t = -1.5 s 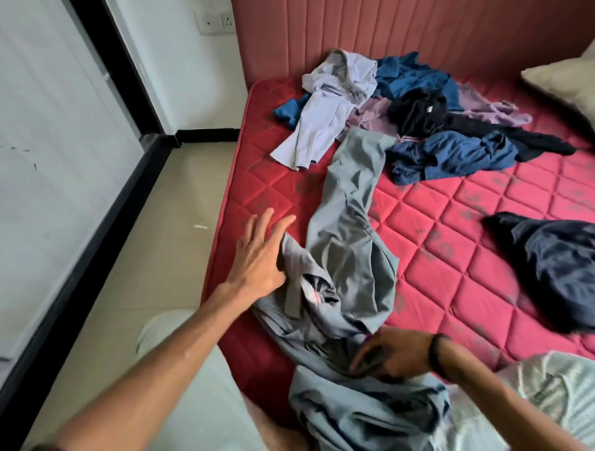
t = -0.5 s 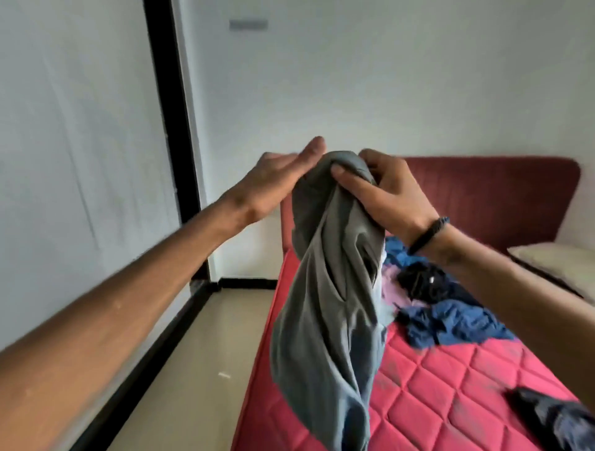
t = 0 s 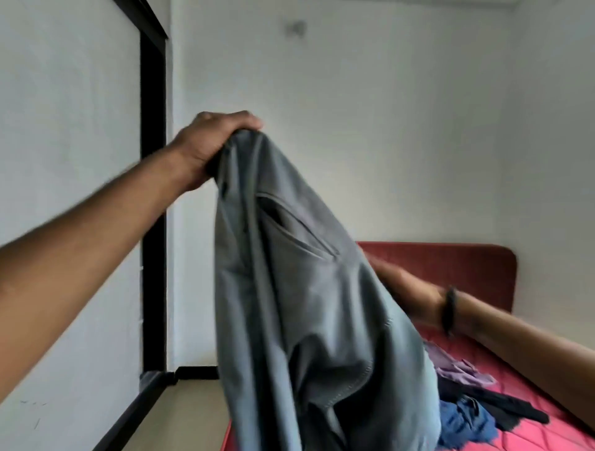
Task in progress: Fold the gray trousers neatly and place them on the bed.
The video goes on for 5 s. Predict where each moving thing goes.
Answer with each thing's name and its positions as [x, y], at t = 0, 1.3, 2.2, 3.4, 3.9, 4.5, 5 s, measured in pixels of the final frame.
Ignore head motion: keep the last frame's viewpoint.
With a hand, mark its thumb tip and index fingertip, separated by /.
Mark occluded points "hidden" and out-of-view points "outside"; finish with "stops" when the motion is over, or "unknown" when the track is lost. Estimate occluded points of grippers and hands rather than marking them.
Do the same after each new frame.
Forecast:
gray trousers: [311, 325] [368, 276] [336, 233] outside outside stops
left hand: [269, 123]/[261, 130] [230, 148]/[200, 161] [248, 133]/[232, 146] outside outside outside outside
right hand: [346, 261]/[325, 276] [552, 146]/[560, 146] [444, 140]/[459, 140] outside outside outside outside

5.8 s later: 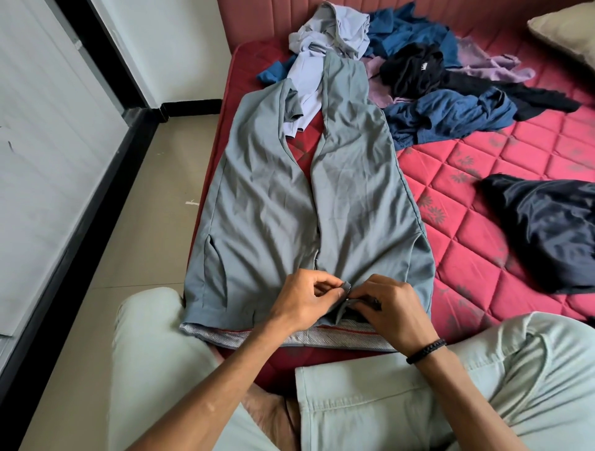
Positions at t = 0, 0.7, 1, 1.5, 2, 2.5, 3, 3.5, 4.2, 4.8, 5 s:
left hand: [341, 291]/[344, 287] [339, 295]/[346, 293] [322, 322]/[338, 321] [310, 243]/[312, 240] [318, 241]/[302, 241] [320, 242]/[303, 242] [322, 243]/[301, 242] [321, 245]/[303, 243] [313, 294]/[313, 247] [310, 253]/[316, 243] [311, 256]/[315, 244]
right hand: [353, 305]/[351, 298] [355, 304]/[348, 290] [366, 331]/[360, 323] [325, 266]/[322, 259] [311, 265]/[310, 256] [307, 260]/[304, 255] [309, 262]/[309, 262] [317, 281]/[313, 278] [315, 268]/[314, 270] [311, 266]/[313, 273] [314, 285]/[314, 290]

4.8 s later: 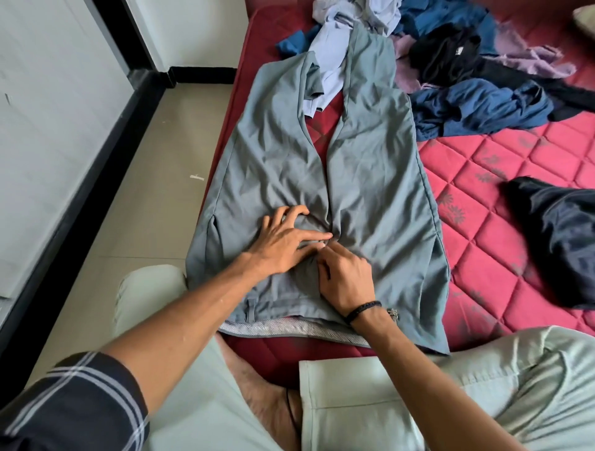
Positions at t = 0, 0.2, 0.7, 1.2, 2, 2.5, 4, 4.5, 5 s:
gray trousers: [327, 195] [326, 195] [326, 196] [325, 196] [324, 194] [323, 209] hidden hidden hidden
left hand: [322, 244]/[328, 233] [322, 247]/[327, 234] [322, 251]/[328, 234] [316, 309]/[324, 236] [327, 244]/[322, 235] [252, 336]/[272, 297] unknown
right hand: [322, 258]/[323, 265] [324, 277]/[324, 283] [323, 284]/[324, 289] [323, 272]/[324, 271] [327, 304]/[322, 309] [387, 359]/[363, 315] unknown

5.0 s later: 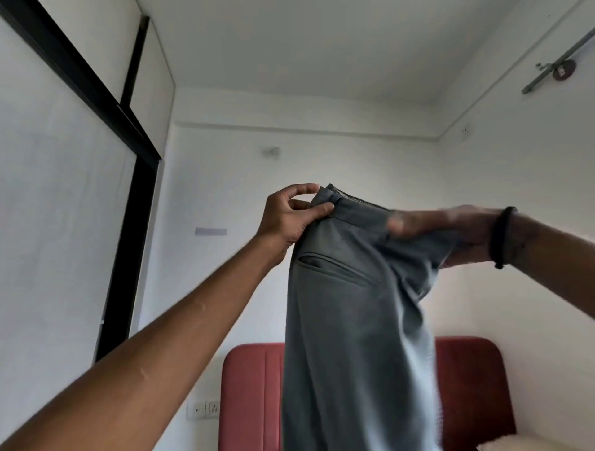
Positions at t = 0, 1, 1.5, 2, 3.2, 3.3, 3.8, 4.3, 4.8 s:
gray trousers: [364, 325] [380, 148] [380, 442] outside outside outside outside outside outside
left hand: [332, 209]/[320, 195] outside unknown
right hand: [396, 228]/[384, 234] outside unknown

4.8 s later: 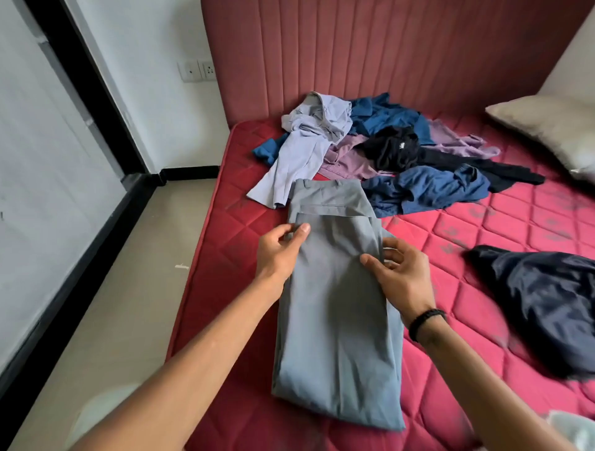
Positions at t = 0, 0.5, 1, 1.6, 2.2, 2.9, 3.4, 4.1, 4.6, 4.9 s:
gray trousers: [339, 307] [340, 290] [340, 268] [340, 268] [330, 359] [337, 308] [334, 309] [329, 305] [405, 271] outside
left hand: [310, 228]/[305, 235] [310, 202]/[301, 198] [336, 288]/[330, 244] [286, 349]/[308, 313] [256, 426]/[248, 426] [290, 246]/[287, 234] [318, 285]/[312, 260] [320, 314]/[302, 301] [374, 264]/[370, 260] [511, 295]/[534, 310]
right hand: [359, 258]/[375, 246] [349, 214]/[351, 218] [329, 260]/[333, 239] [376, 364]/[366, 344] [439, 439]/[409, 433] [357, 244]/[356, 237] [327, 280]/[329, 257] [305, 268]/[331, 283] [429, 236]/[424, 236] outside

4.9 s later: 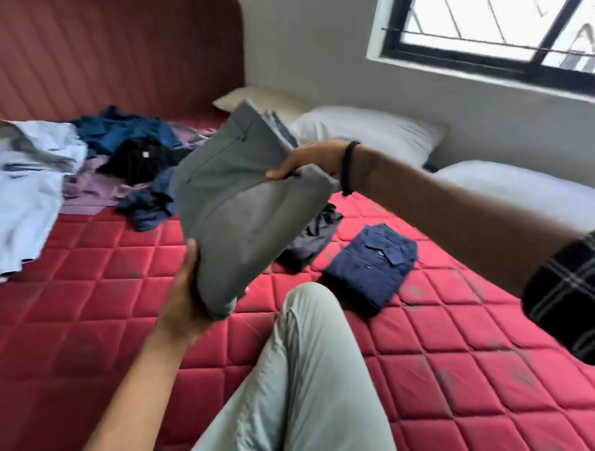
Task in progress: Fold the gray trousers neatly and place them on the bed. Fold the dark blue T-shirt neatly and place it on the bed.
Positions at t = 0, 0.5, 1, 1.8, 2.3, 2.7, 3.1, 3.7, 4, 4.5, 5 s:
gray trousers: [246, 205] [485, 337] [477, 358] hidden hidden hidden hidden hidden hidden hidden hidden
light lavender garment: [30, 181] [30, 181] [30, 181] [30, 181] [30, 181] [9, 226] [9, 255] [10, 212] outside stops
dark blue T-shirt: [151, 203] [151, 203] [151, 203] [151, 203] [151, 203] [151, 203] [151, 203] [177, 190] [165, 194] [128, 190] outside
left hand: [210, 246]/[235, 246] [428, 328]/[420, 303] [447, 381]/[432, 342] [146, 303]/[137, 297] [30, 315]/[0, 309] outside [64, 328]/[36, 326] [14, 254]/outside [27, 259]/outside [95, 193]/[91, 182] outside
right hand: [292, 183]/[291, 194] [519, 346]/[515, 325] [448, 367]/[458, 340] [265, 273]/[245, 256] [36, 276]/outside [39, 333]/[61, 330] [89, 366]/[83, 371] [181, 202]/[183, 185] [186, 209]/[183, 212] [73, 150]/[86, 141] outside

